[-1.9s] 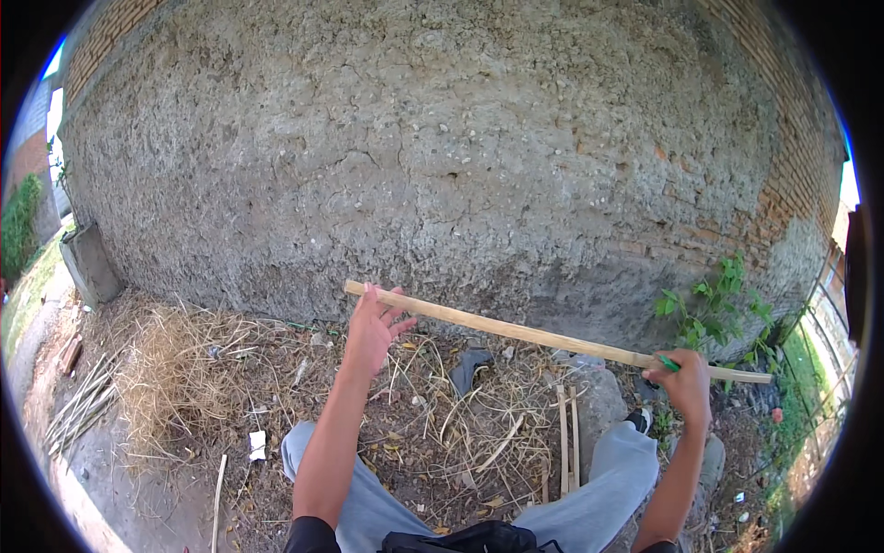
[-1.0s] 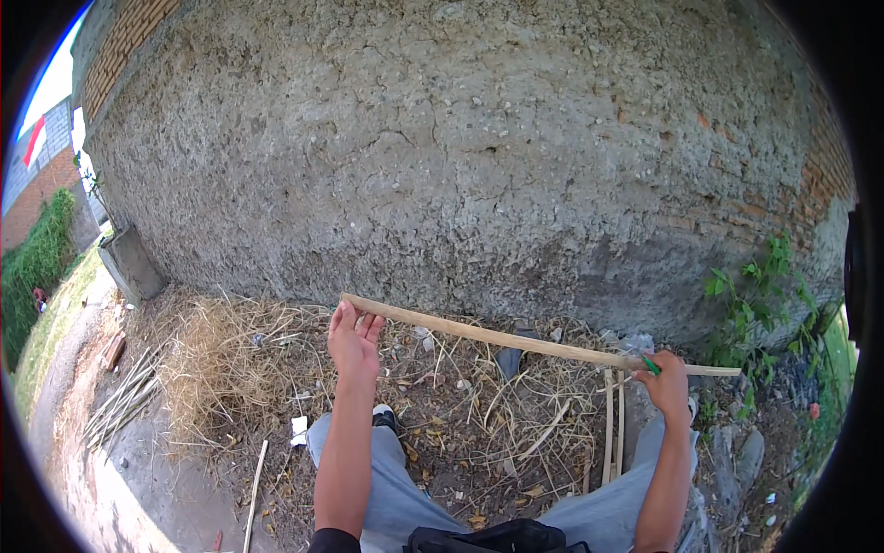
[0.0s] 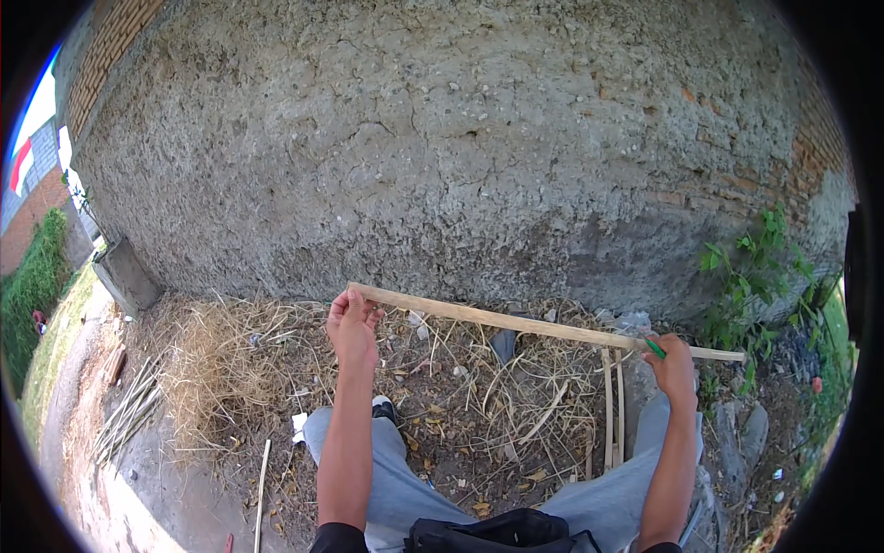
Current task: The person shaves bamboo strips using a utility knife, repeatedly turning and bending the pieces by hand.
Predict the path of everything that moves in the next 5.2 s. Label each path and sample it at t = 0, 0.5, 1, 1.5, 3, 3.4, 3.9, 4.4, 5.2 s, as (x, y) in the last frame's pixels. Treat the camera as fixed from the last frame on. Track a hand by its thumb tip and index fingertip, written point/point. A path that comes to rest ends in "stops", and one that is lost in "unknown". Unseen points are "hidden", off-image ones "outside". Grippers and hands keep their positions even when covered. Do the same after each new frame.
long bamboo strip: (547, 329) (540, 331) (533, 334) (531, 334) (557, 323) (609, 290) (626, 271) (648, 268) (637, 255)
green utility knife: (655, 350) (653, 351) (650, 355) (650, 357) (656, 342) (659, 324) (672, 310) (687, 306) (699, 322)
thin bamboo sliver: hidden hidden hidden hidden hidden (507, 302) (542, 341) (581, 388) hidden
left hand: (352, 291)/(354, 294) (343, 291)/(348, 292) (352, 293)/(339, 289) (357, 293)/(347, 291) (364, 301)/(362, 307) (398, 327)/(389, 337) (354, 361)/(341, 368) (452, 471)/(457, 472) (289, 391)/(283, 391)
right hand: (648, 360)/(652, 341) (642, 365)/(653, 348) (639, 371)/(654, 360) (642, 373)/(655, 361) (632, 344)/(660, 355) (643, 319)/(663, 338) (653, 302)/(667, 328) (669, 294)/(677, 318) (678, 308)/(687, 337)

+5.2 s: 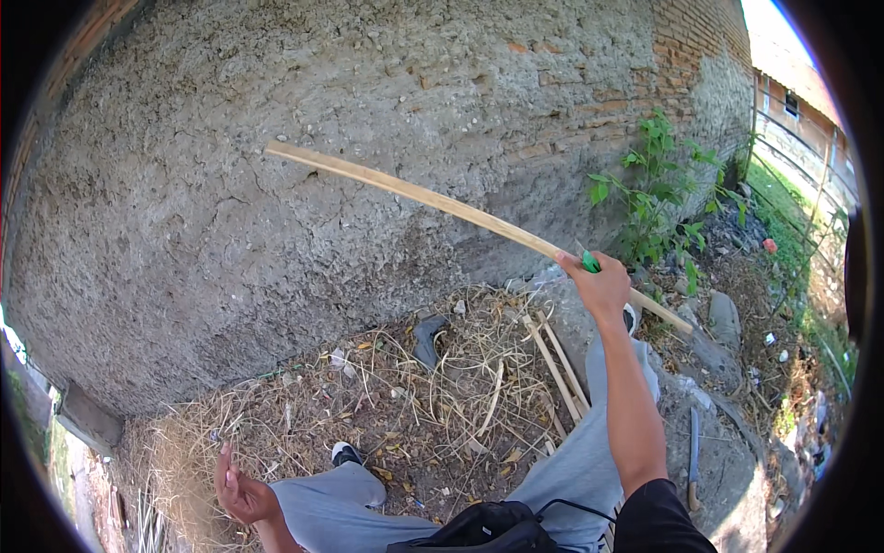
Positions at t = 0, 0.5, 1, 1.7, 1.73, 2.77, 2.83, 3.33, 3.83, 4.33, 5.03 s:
long bamboo strip: (497, 225) (473, 304) (443, 350) (389, 288) (384, 253) (456, 310) (452, 320) (481, 314) (445, 371) (421, 386) (444, 399)
green utility knife: (590, 261) (549, 292) (483, 343) (480, 328) (486, 322) (529, 301) (532, 298) (498, 326) (476, 351) (459, 382) (465, 371)
left hand: (232, 467)/(224, 468) (373, 385)/(355, 354) (367, 382)/(373, 361) (361, 381)/(329, 367) (364, 381)/(333, 366) (331, 395)/(328, 380) (325, 403)/(321, 389) (400, 437)/(371, 399) (430, 393)/(441, 407) (430, 408)/(433, 426) (363, 392)/(358, 360)
right hand: (559, 258)/(585, 280) (520, 305)/(548, 297) (464, 360)/(485, 338) (476, 326)/(467, 307) (478, 318)/(472, 303) (513, 274)/(510, 290) (514, 273)/(513, 289) (469, 320)/(473, 331) (454, 362)/(456, 365) (452, 387)/(464, 384) (442, 363)/(445, 378)

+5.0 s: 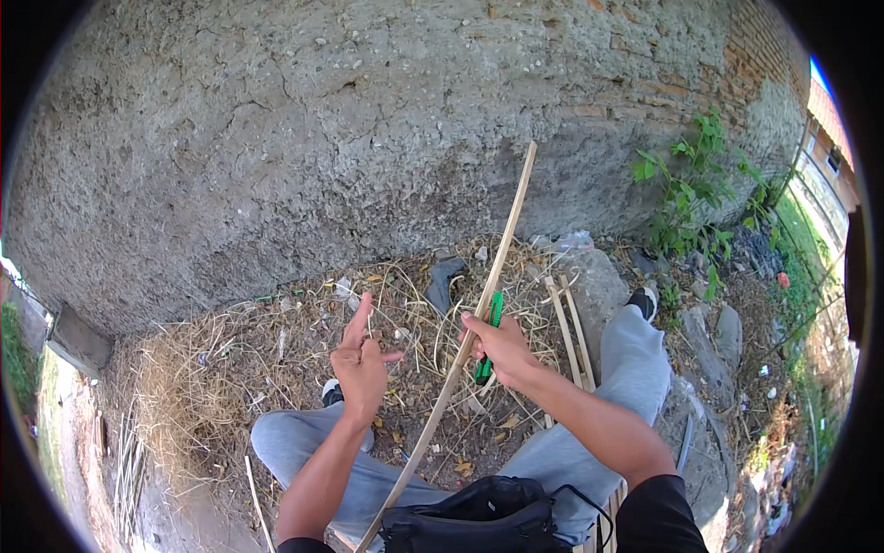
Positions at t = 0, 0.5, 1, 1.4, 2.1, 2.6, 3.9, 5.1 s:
long bamboo strip: (461, 357) (463, 349) (429, 337) (449, 344) (444, 354) (441, 352) (391, 400) (445, 349)
green utility knife: (490, 329) (494, 322) (465, 352) (468, 350) (469, 347) (468, 335) (546, 320) (460, 361)
left hand: (372, 338)/(371, 300) (441, 361)/(471, 391) (417, 347)/(429, 382) (463, 379)/(434, 402) (439, 389)/(431, 387) (434, 393)/(424, 390) (313, 528)/(309, 528) (430, 416)/(423, 410)
right hand: (466, 316)/(467, 333) (469, 315)/(466, 324) (472, 356)/(471, 348) (476, 354)/(479, 348) (473, 341)/(479, 343) (473, 332)/(480, 332) (552, 324)/(554, 324) (469, 357)/(474, 357)

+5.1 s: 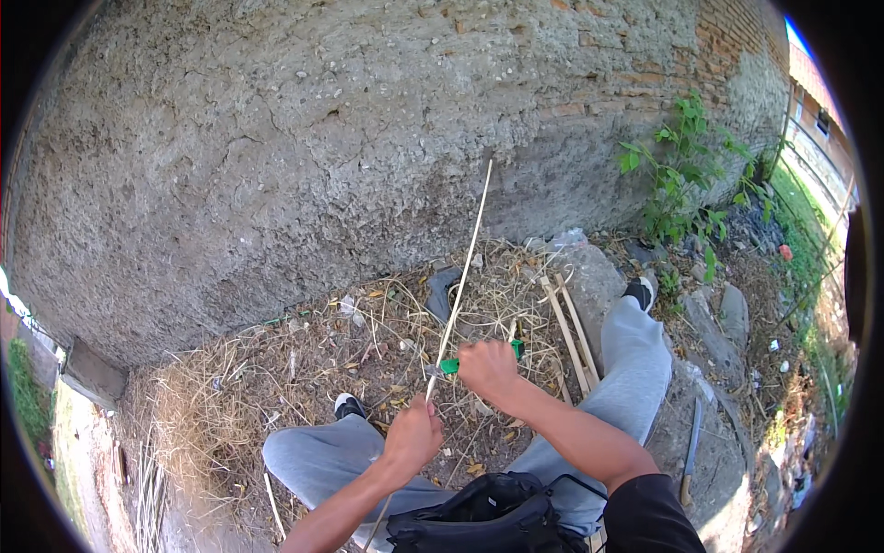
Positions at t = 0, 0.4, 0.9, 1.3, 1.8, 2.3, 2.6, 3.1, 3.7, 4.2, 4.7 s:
long bamboo strip: (441, 354) (444, 384) (435, 433) (389, 390) (422, 362) (436, 352) (426, 369) (436, 386) (434, 441) (384, 359) (448, 369)
green utility knife: (457, 364) (481, 324) (530, 318) (500, 329) (452, 375) (454, 365) (447, 361) (475, 319) (533, 327) (498, 293) (523, 294)
left hand: (432, 417)/(424, 412) (424, 454)/(418, 449) (350, 532)/(347, 524) (339, 522)/(338, 518) (403, 459)/(387, 463) (429, 405)/(419, 405) (417, 423)/(407, 419) (410, 464)/(400, 456) outside (341, 513)/(329, 516) (400, 484)/(386, 478)
right hand: (465, 360)/(470, 360) (485, 332)/(487, 336) (538, 320)/(538, 323) (508, 342)/(515, 339) (456, 381)/(463, 374) (465, 366)/(470, 365) (457, 358)/(461, 355) (477, 325)/(480, 327) (535, 329)/(535, 328) (473, 291)/(481, 312) (488, 293)/(489, 303)

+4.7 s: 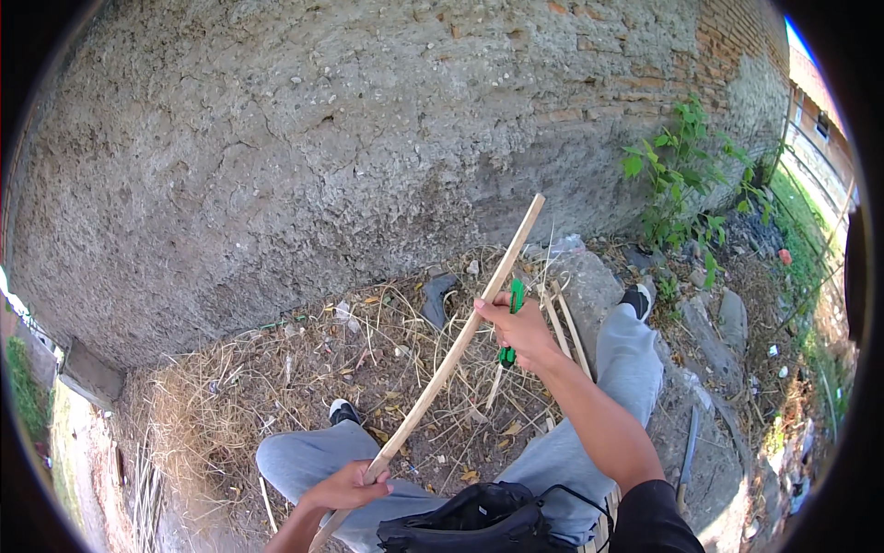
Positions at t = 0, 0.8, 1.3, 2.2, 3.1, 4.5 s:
long bamboo strip: (439, 380) (444, 380) (442, 376) (435, 380) (442, 418) (401, 363)
green utility knife: (515, 306) (517, 305) (510, 312) (463, 367) (517, 322) (463, 316)
left hand: (392, 493)/(378, 487) (439, 415)/(425, 385) (430, 408)/(428, 400) (425, 393)/(427, 415) (425, 454)/(413, 469) (400, 374)/(415, 390)
right hand: (480, 304)/(481, 315) (481, 306)/(488, 317) (477, 305)/(477, 317) (466, 368)/(474, 362) (524, 321)/(527, 326) (461, 328)/(465, 325)

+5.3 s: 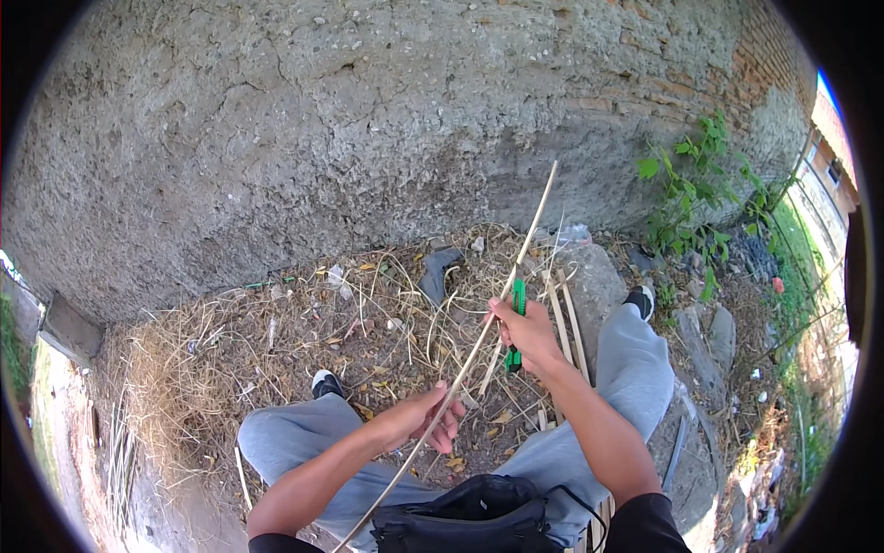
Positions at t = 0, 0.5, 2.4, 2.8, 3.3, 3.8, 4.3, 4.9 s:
long bamboo strip: (467, 366) (443, 356) (436, 335) (429, 333) (438, 355) (433, 396) (415, 366) (443, 339)
green utility knife: (518, 308) (481, 339) (452, 348) (445, 339) (482, 301) (518, 295) (518, 303) (468, 364)
left hand: (440, 378)/(460, 412) (435, 367)/(439, 397) (416, 382)/(424, 401) (409, 388)/(416, 408) (389, 439)/(395, 458) (340, 511)/(344, 532) (347, 482)/(354, 505) (419, 368)/(433, 394)
right hand: (494, 301)/(493, 317) (479, 345)/(484, 333) (461, 361)/(466, 355) (459, 345)/(463, 339) (489, 307)/(493, 305) (517, 299)/(523, 299) (514, 307)/(521, 309) (463, 371)/(470, 364)

